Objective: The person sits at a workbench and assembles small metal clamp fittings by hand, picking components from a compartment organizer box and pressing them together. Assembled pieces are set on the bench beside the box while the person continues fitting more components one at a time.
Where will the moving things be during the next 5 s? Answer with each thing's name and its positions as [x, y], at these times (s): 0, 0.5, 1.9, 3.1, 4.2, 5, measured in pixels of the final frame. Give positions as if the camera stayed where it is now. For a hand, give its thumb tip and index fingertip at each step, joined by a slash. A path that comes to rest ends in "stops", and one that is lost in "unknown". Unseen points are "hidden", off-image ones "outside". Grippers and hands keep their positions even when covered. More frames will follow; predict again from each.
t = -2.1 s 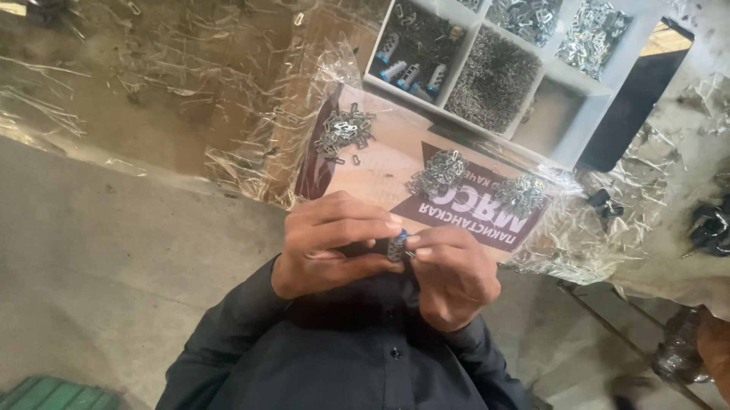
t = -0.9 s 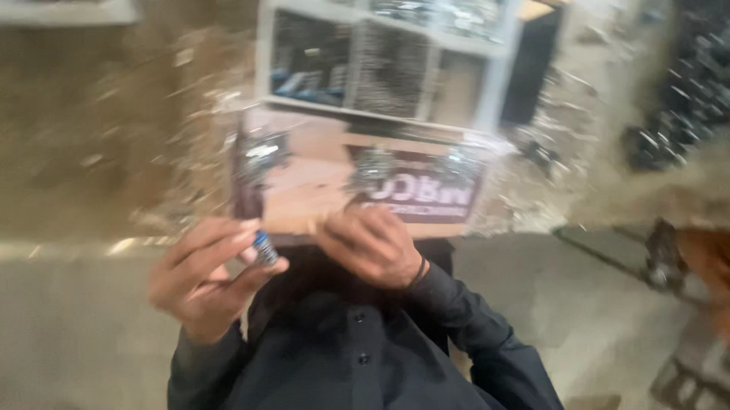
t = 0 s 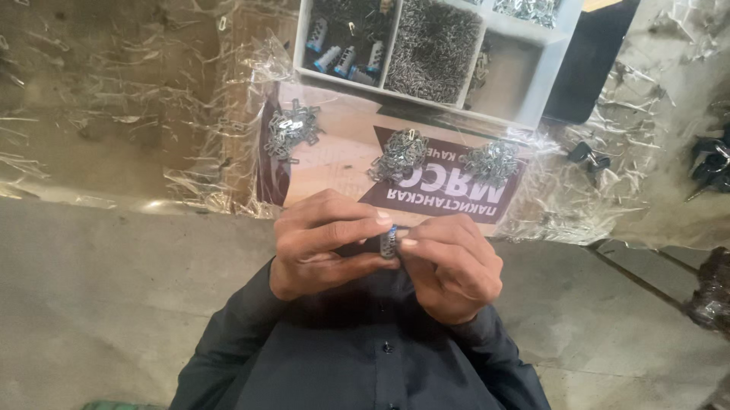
grey lock cylinder with blue cap: [389, 243] [408, 240] [434, 248] [428, 256] [412, 243] [428, 249]
left hand: [393, 260]/[384, 219] [404, 261]/[402, 227] [424, 269]/[428, 233] [420, 268]/[433, 243] [410, 263]/[409, 229] [421, 267]/[423, 234]
right hand: [400, 240]/[409, 238] [426, 223]/[442, 212] [442, 235]/[454, 224] [428, 268]/[439, 256] [407, 214]/[429, 165] [467, 233]/[477, 228]

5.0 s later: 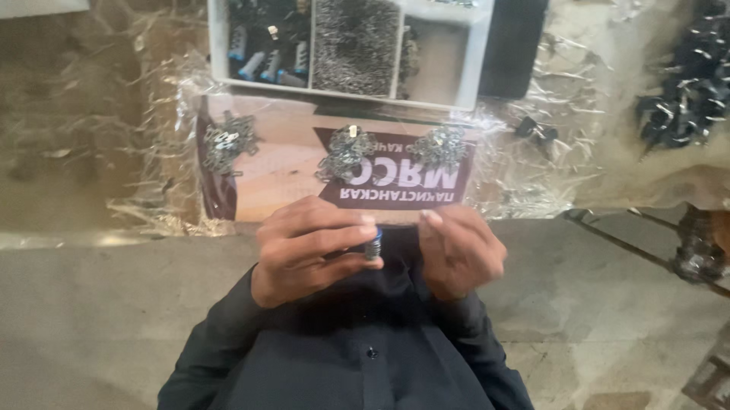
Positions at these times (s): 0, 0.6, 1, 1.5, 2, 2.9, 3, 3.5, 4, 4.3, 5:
grey lock cylinder with blue cap: [373, 244] [385, 248] [382, 233] [378, 215] [382, 222] outside stops
black-headed keys on a ring: [535, 131] [535, 131] [535, 131] [537, 145] [437, 218] hidden hidden hidden hidden hidden hidden
left hand: [376, 263]/[369, 230] [378, 263]/[375, 228] [382, 256]/[395, 233] [379, 222]/[386, 203] [381, 227]/[385, 208] [332, 225]/[311, 204] [323, 218]/[301, 197] [385, 186]/[356, 136] [366, 179]/[348, 148] [321, 169]/[310, 143] [230, 32]/[236, 34]
right hand: [423, 222]/[431, 216] [391, 255]/[396, 249] [403, 249]/[409, 229] [524, 141]/[542, 134] [432, 223]/[439, 204] [542, 95]/[577, 21] [524, 146]/[554, 62] [453, 212]/[468, 201] [427, 195]/[437, 175] [426, 247]/[437, 228] [374, 207]/[376, 192]

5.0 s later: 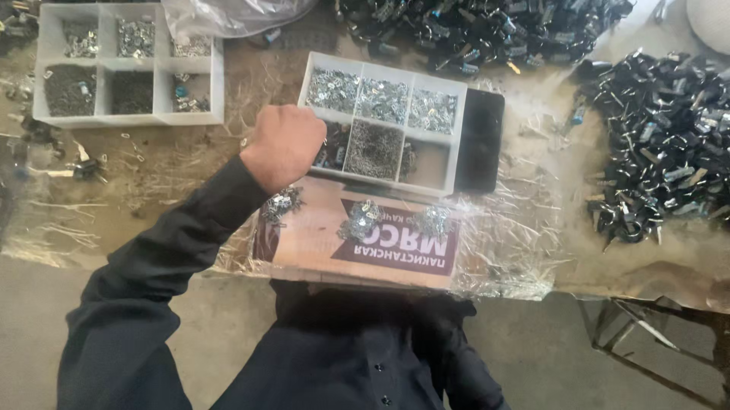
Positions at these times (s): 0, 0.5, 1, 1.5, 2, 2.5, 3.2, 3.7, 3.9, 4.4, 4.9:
grey lock cylinder with blue cap: hidden hidden [385, 212] [379, 183] [359, 134] [366, 133] [369, 136] [371, 137] [370, 137] [375, 138] [364, 132]
left hand: [299, 140]/[301, 142] [317, 153]/[334, 122] [385, 249]/[409, 216] [377, 188]/[376, 149] [363, 154]/[358, 116] [365, 153]/[358, 116] [371, 154]/[365, 119] [372, 155]/[365, 120] [371, 158]/[365, 121] [371, 156]/[366, 121] [364, 153]/[357, 115]
right hand: [382, 281]/[385, 269] [384, 288]/[388, 274] [409, 247]/[412, 220] [386, 190]/[394, 180] [381, 134]/[383, 126] [379, 142]/[379, 145] [383, 141]/[383, 142] [390, 147]/[388, 152] [384, 149]/[386, 149] [388, 145]/[391, 139] [382, 144]/[385, 137]

